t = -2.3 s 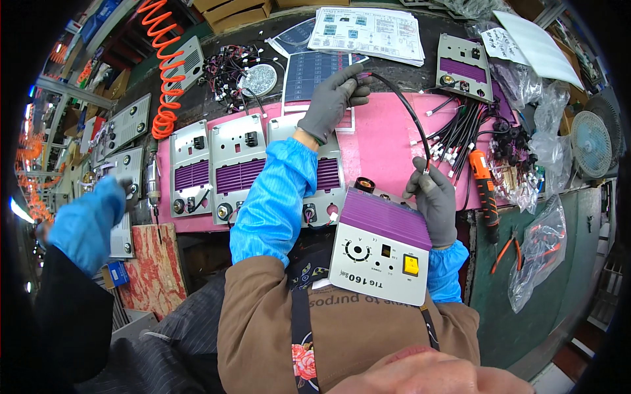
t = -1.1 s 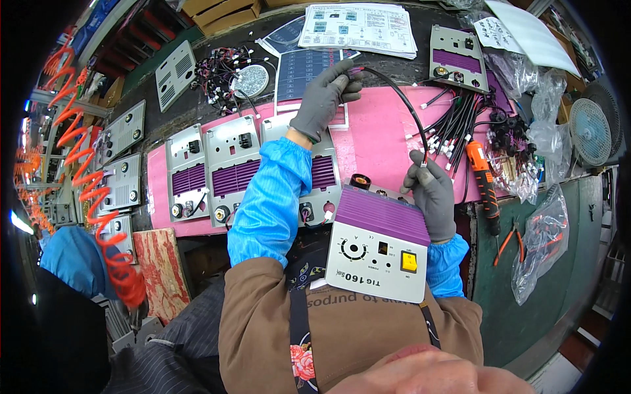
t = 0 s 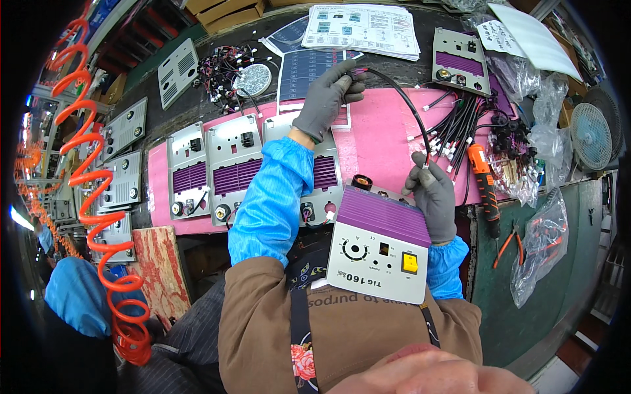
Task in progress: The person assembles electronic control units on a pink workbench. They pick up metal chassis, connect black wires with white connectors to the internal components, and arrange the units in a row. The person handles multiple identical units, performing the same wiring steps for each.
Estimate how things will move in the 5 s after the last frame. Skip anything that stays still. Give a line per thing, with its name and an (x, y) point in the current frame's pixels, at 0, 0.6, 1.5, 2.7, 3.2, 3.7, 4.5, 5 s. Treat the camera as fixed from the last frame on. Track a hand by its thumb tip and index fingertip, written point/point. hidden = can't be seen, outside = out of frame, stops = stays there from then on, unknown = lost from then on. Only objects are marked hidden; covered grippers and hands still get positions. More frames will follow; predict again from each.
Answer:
black cable with white connector and purple terminals: (409, 102) (410, 103) (406, 107) (405, 108) (407, 107) (412, 103) (419, 103) (421, 97)
left hand: (348, 76)/(353, 64) (348, 76)/(352, 63) (348, 78)/(352, 64) (348, 78)/(352, 65) (348, 78)/(353, 65) (345, 72)/(351, 62) (346, 72)/(355, 70) (344, 67)/(357, 82)
right hand: (425, 173)/(414, 157) (426, 173)/(413, 157) (423, 174)/(412, 158) (424, 173)/(412, 158) (424, 173)/(412, 158) (429, 172)/(417, 157) (438, 173)/(425, 157) (441, 172)/(429, 156)

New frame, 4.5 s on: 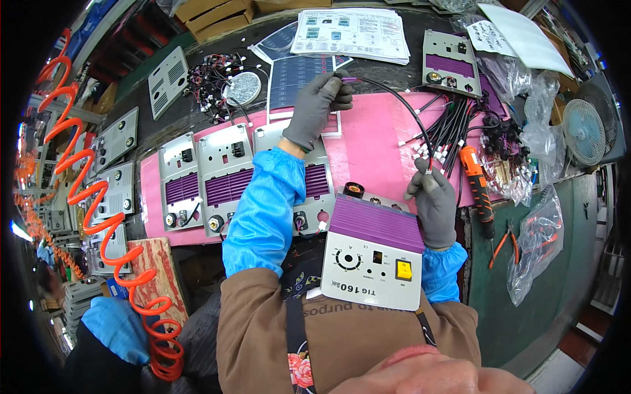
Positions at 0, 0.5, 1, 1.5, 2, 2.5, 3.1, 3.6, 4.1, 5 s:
black cable with white connector and purple terminals: (409, 107) (411, 101) (400, 108) (402, 113) (399, 112) (396, 103) (380, 109) (388, 113) (387, 111) (377, 117)
left hand: (335, 78)/(344, 76) (333, 74)/(347, 88) (317, 70)/(331, 84) (319, 71)/(333, 85) (318, 72)/(332, 84) (318, 72)/(333, 80) (310, 69)/(327, 68) (319, 74)/(334, 71) (321, 80)/(330, 67) (309, 75)/(316, 68)
right hand: (430, 178)/(417, 162) (433, 176)/(420, 161) (444, 172)/(424, 164) (451, 173)/(423, 171) (451, 172)/(425, 171) (413, 172)/(402, 162) (411, 174)/(403, 164) (428, 177)/(418, 164) (426, 175)/(416, 162) (438, 164)/(419, 160)

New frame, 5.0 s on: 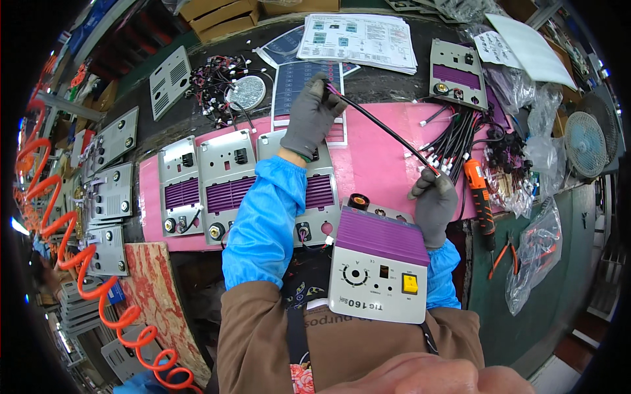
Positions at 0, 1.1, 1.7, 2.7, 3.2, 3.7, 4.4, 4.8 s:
black cable with white connector and purple terminals: (385, 128) (413, 112) (404, 111) stops
left hand: (317, 82)/(325, 75) (352, 100)/(354, 83) (350, 94)/(352, 80) stops
right hand: (443, 178)/(424, 173) (427, 181)/(412, 174) stops

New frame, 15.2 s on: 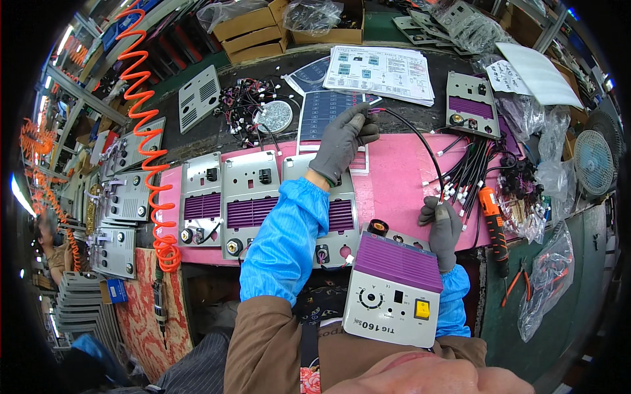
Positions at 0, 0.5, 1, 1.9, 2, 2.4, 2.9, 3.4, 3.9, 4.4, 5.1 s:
black cable with white connector and purple terminals: (424, 141) (424, 142) (424, 141) (424, 142) (424, 142) (424, 142) (424, 142) (425, 142) (425, 154) (401, 203) (432, 200)
right hand: (441, 207)/(427, 201) (441, 207)/(427, 201) (441, 207)/(427, 201) (440, 207)/(427, 201) (440, 207)/(427, 201) (441, 208)/(427, 200) (440, 208)/(426, 200) (440, 208)/(427, 201) (458, 210)/(453, 195) (414, 293)/(407, 277) (409, 285)/(402, 283)

